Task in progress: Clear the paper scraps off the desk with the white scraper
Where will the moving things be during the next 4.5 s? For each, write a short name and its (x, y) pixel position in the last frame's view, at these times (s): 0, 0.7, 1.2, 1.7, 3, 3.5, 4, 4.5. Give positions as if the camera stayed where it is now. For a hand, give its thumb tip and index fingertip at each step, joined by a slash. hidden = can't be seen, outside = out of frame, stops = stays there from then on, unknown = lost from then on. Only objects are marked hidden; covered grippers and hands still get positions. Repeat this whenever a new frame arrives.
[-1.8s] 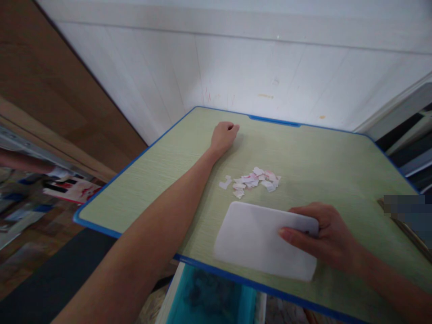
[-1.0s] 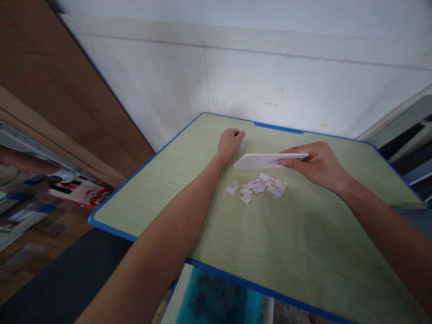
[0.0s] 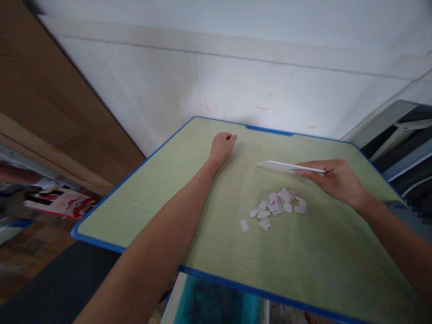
white plastic scraper: (289, 167) (302, 179) (313, 188) (339, 214) (343, 222) (331, 228) (337, 218) (319, 219)
small cluster of white paper scraps: hidden hidden hidden hidden (286, 249) (293, 259) (299, 262) (299, 262)

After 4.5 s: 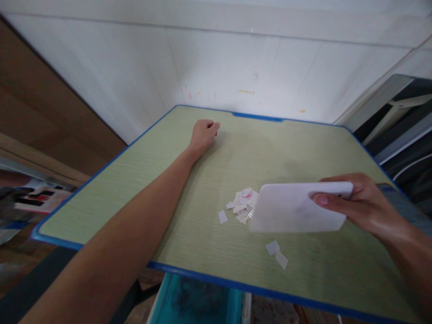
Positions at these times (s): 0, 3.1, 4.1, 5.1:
white plastic scraper: (300, 207) hidden (306, 216) (311, 206)

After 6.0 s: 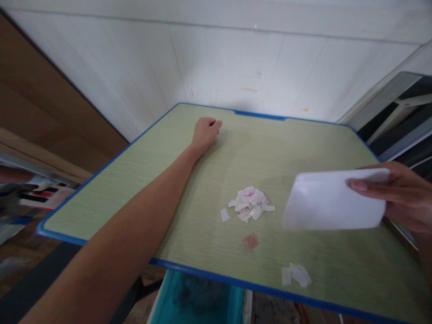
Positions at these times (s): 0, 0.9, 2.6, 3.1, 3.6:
white plastic scraper: hidden (334, 197) (304, 213) (314, 201) hidden

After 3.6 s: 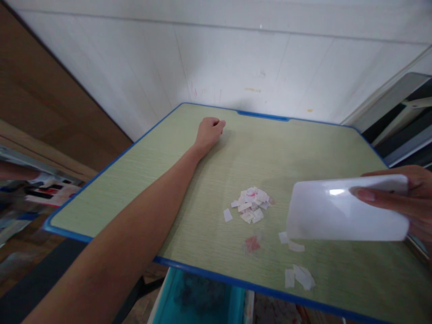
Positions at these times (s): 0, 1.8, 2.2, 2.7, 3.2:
white plastic scraper: hidden (323, 195) (318, 202) (309, 199) (312, 192)

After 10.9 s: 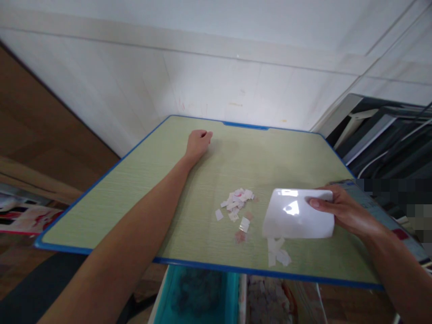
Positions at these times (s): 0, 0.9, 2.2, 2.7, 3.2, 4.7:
white plastic scraper: (299, 213) (307, 241) (306, 225) (296, 216) (277, 238) hidden
right hand: (305, 206)/(306, 209) (317, 223)/(317, 226) (313, 219)/(314, 227) (303, 209)/(303, 217) (283, 230)/(284, 249) unknown

